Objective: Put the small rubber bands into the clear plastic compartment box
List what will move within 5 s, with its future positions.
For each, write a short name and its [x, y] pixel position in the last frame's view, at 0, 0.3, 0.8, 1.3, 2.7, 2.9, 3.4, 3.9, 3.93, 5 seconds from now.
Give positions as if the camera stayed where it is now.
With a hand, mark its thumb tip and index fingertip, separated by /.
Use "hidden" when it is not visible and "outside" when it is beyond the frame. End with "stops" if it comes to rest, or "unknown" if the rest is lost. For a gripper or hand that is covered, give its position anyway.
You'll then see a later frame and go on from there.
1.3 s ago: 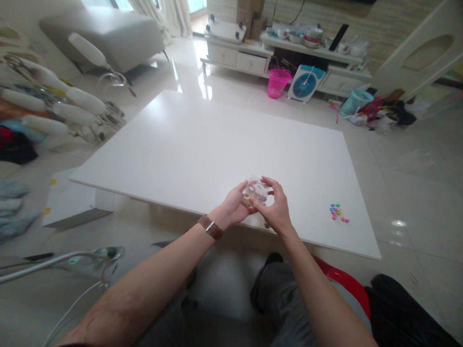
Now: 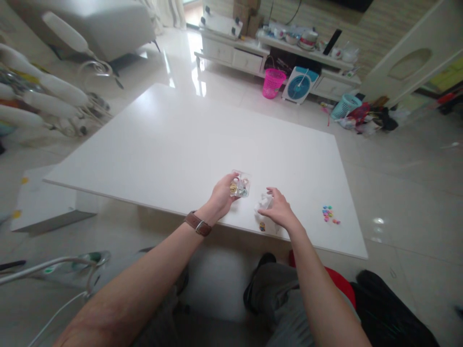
clear plastic compartment box: [239, 184] [239, 189] [250, 191] [256, 201] [268, 198] [276, 202] [276, 206] hidden hidden [276, 205]
clear plastic box lid: [265, 202] [273, 207] hidden hidden [275, 221] stops
bunch of small rubber bands: [238, 186] [238, 190] [248, 196] [255, 202] [243, 197] [243, 197] [244, 200] [246, 200] [246, 200] [238, 198]
left hand: [238, 173]/[240, 175] [237, 179]/[238, 178] [246, 183]/[251, 182] [233, 184]/[233, 183] [224, 207]/[233, 203] [228, 207]/[239, 202] [237, 204]/[248, 198] [243, 200]/[246, 204] [243, 200]/[247, 203] [233, 190]/[236, 184]
right hand: [260, 209]/[265, 190] [276, 217]/[275, 195] [248, 205]/[256, 180] [253, 208]/[258, 187] [268, 207]/[268, 185] [275, 211]/[278, 191] [279, 218]/[282, 199] [260, 215]/[257, 203] [259, 215]/[256, 204] [243, 200]/[237, 191]

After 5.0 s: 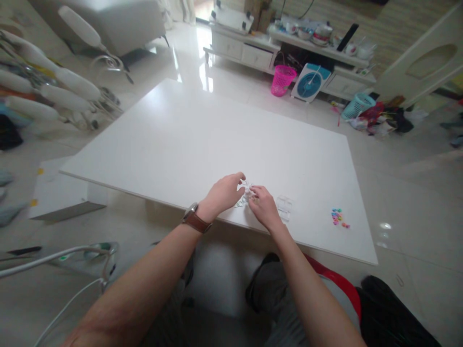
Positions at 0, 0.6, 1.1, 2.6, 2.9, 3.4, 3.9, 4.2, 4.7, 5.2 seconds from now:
left hand: [243, 188]/[245, 182] [237, 187]/[240, 182] [209, 167]/[209, 154] [227, 195]/[233, 189] [234, 194]/[237, 189] [239, 199]/[245, 201] [240, 195]/[244, 197] [241, 192]/[247, 190] [236, 192]/[241, 191] [236, 194]/[244, 193]
right hand: [251, 199]/[246, 189] [237, 201]/[238, 190] [244, 201]/[245, 194] [247, 199]/[244, 200] [249, 191]/[246, 191] [256, 211]/[251, 200] [254, 199]/[251, 201] [254, 196]/[252, 194] [248, 200]/[245, 204] [261, 193]/[255, 189]

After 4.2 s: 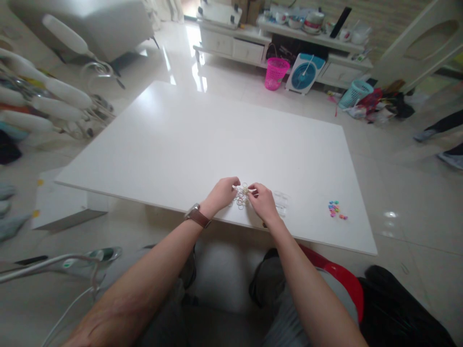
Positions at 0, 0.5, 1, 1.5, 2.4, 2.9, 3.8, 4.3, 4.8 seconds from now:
clear plastic compartment box: [279, 200] [279, 200] [279, 200] [279, 200] [275, 200] [259, 200] stops
left hand: [235, 190]/[241, 188] [230, 191]/[236, 189] [230, 192]/[238, 191] [229, 196]/[238, 194] [221, 199]/[229, 198] [227, 203]/[235, 203] [238, 201]/[236, 204] [236, 202]/[237, 204] [237, 207]/[237, 210]
right hand: [249, 193]/[246, 191] [242, 198]/[240, 202] [255, 190]/[249, 187] [244, 201]/[238, 193] [276, 211]/[269, 194] [261, 210]/[255, 190] [261, 207]/[255, 187] stops

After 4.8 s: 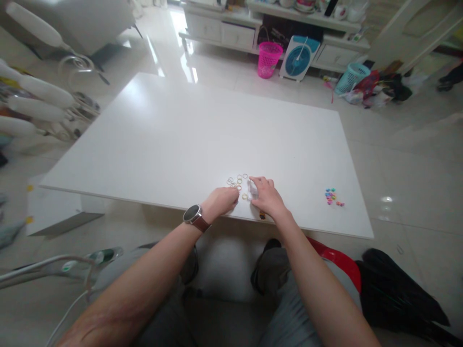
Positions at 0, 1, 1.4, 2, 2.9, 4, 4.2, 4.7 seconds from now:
left hand: [233, 200]/[233, 203] [222, 199]/[223, 201] [236, 195]/[236, 197] [240, 187]/[242, 187] [228, 184]/[232, 185] [225, 185]/[227, 185] [222, 184]/[224, 186] [233, 184]/[239, 181]
right hand: [257, 198]/[249, 179] [259, 200]/[251, 179] [259, 198]/[251, 177] [249, 200]/[239, 175] [258, 198]/[252, 177] [255, 199]/[250, 180] stops

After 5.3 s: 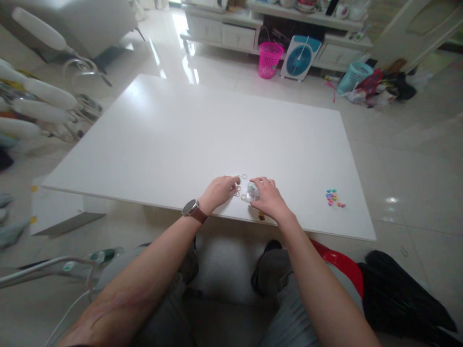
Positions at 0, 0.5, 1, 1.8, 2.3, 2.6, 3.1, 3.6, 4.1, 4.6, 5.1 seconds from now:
left hand: [236, 189]/[239, 188] [225, 179]/[231, 172] [226, 182]/[232, 178] [228, 167]/[227, 164] [232, 171]/[232, 167] [241, 175]/[240, 170] [249, 182]/[247, 177] [248, 180]/[247, 180] [238, 169]/[235, 168] [236, 171]/[236, 168] [239, 173]/[239, 172]
right hand: [255, 199]/[250, 182] [256, 201]/[250, 183] [256, 201]/[250, 184] [237, 193]/[235, 191] [245, 180]/[241, 180] [245, 177]/[247, 177] [244, 180]/[246, 181] [243, 180]/[247, 181] [240, 192]/[239, 195] [240, 198]/[238, 201] [246, 179]/[244, 180]

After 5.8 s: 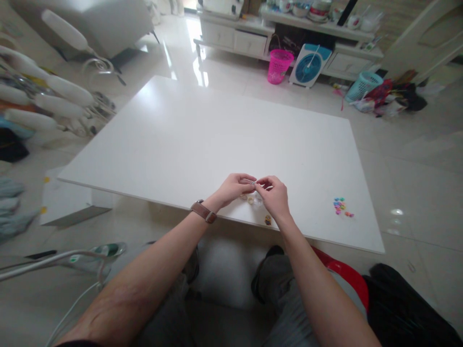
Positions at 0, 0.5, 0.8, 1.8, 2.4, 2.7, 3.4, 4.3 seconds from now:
left hand: [257, 188]/[258, 182] [254, 193]/[254, 177] [252, 192]/[254, 177] [236, 181]/[242, 177] [234, 192]/[240, 189] [236, 191]/[242, 191] [230, 189]/[234, 190] [248, 200]/[246, 201]
right hand: [256, 184]/[256, 185] [253, 188]/[251, 187] [254, 187]/[254, 189] [266, 191]/[263, 187] [267, 204]/[259, 187] [267, 204]/[259, 187] [270, 202]/[260, 186] [264, 202]/[259, 185]

